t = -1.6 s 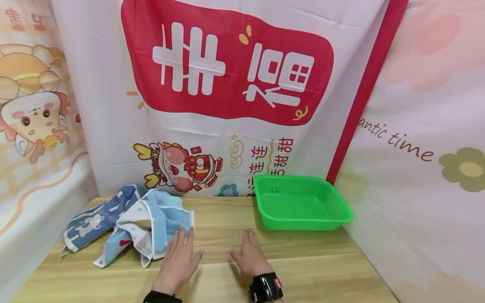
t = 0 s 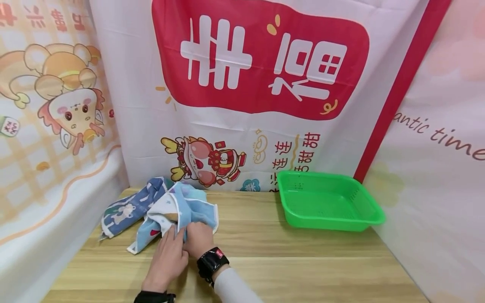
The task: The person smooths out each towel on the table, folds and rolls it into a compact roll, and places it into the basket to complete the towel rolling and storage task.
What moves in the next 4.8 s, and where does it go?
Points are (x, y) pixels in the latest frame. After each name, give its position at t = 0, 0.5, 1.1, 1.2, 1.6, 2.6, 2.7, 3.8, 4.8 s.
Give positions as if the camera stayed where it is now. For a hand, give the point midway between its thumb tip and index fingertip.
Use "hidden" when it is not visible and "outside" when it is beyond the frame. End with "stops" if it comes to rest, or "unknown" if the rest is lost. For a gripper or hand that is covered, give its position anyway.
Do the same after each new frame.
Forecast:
light blue star-print towel with white trim: (174, 215) (177, 213) (180, 215) (180, 215) (192, 223) (228, 231) (231, 231) (233, 247) (245, 266)
left hand: (180, 237) (185, 229) (189, 226) (190, 227) (190, 228) (191, 237) (190, 237) (200, 269) (180, 275)
right hand: (182, 239) (188, 227) (205, 220) (207, 219) (230, 215) (277, 213) (280, 212) (285, 255) (304, 275)

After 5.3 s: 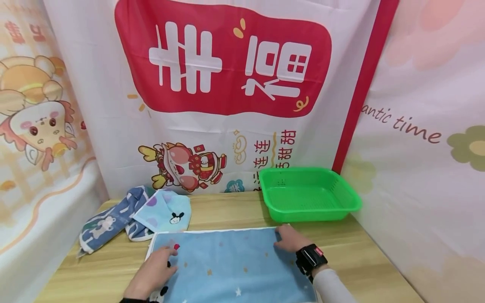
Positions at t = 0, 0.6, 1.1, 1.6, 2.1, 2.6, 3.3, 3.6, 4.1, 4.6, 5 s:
light blue star-print towel with white trim: (226, 265) (228, 263) (230, 264) (231, 266) (232, 263) (230, 254) (233, 254) (232, 258) stops
left hand: (176, 261) (168, 244) (169, 246) (170, 247) (167, 236) (162, 220) (164, 236) (163, 253) (162, 271) (159, 284) (161, 285)
right hand: (271, 237) (274, 232) (275, 237) (276, 236) (281, 227) (284, 214) (294, 221) (301, 236) (302, 252) (303, 263) (301, 266)

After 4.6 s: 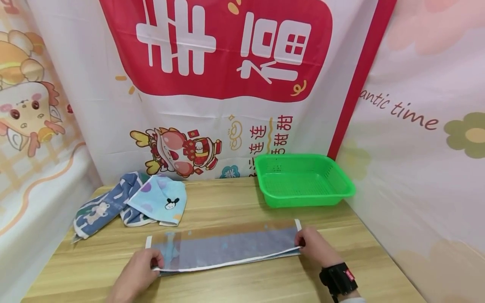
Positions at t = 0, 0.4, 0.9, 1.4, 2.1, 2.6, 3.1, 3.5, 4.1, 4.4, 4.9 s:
light blue star-print towel with white trim: (226, 247) (226, 246) (226, 246) (227, 245) (242, 246) (249, 246) (251, 245) (252, 245) (251, 245) (245, 245) (232, 244)
left hand: (155, 269) (157, 270) (164, 265) (169, 242) (183, 245) (189, 243) stops
right hand: (296, 249) (294, 251) (285, 250) (276, 232) (297, 237) (308, 239) (319, 234) (315, 240) (311, 227) (290, 213) (249, 212)

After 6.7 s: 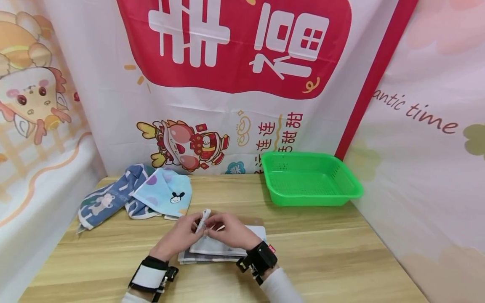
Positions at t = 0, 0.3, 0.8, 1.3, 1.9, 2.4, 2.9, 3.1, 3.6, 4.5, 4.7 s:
light blue star-print towel with white trim: (222, 242) (218, 236) (217, 240) (216, 239) (225, 238) (228, 233) (233, 229) (232, 228) (229, 225) (229, 221) (228, 221)
left hand: (203, 225) (200, 219) (185, 232) (185, 222) (208, 239) (215, 230) (225, 224) (228, 224) (230, 233) unknown
right hand: (202, 228) (225, 223) (233, 230) (237, 230) (247, 234) (250, 240) (245, 247) (240, 252) (233, 259) (235, 247) (236, 250)

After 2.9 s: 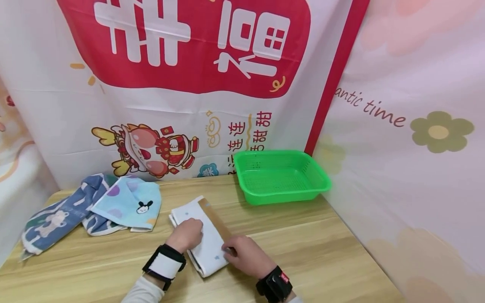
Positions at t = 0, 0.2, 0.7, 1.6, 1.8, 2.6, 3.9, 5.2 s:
light blue star-print towel with white trim: (205, 235) (205, 234) (201, 231) (200, 227) (200, 227) (200, 221) (200, 221) (203, 226)
left hand: (197, 230) (200, 230) (203, 240) unknown
right hand: (219, 252) (214, 258) (206, 266) (208, 253) (210, 256) (204, 239) (205, 235) (203, 231)

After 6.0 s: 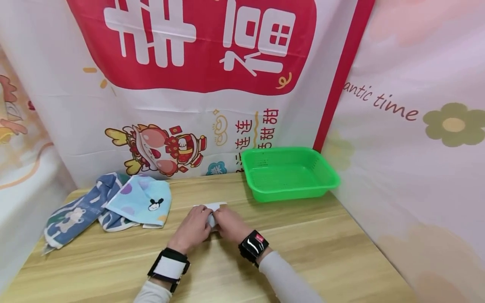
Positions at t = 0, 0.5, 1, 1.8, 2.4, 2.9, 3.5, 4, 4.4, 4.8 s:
light blue star-print towel with white trim: (211, 218) (210, 223) (211, 224) (206, 223) (212, 200) (254, 156) (257, 166) (253, 170) (252, 168) (260, 167)
left hand: (207, 218) (208, 228) (210, 219) (202, 226) (186, 211) (182, 213) (176, 212) (173, 212) (172, 214) (165, 215)
right hand: (212, 224) (211, 227) (211, 223) (208, 226) (211, 203) (252, 159) (258, 169) (252, 177) (251, 173) (217, 157)

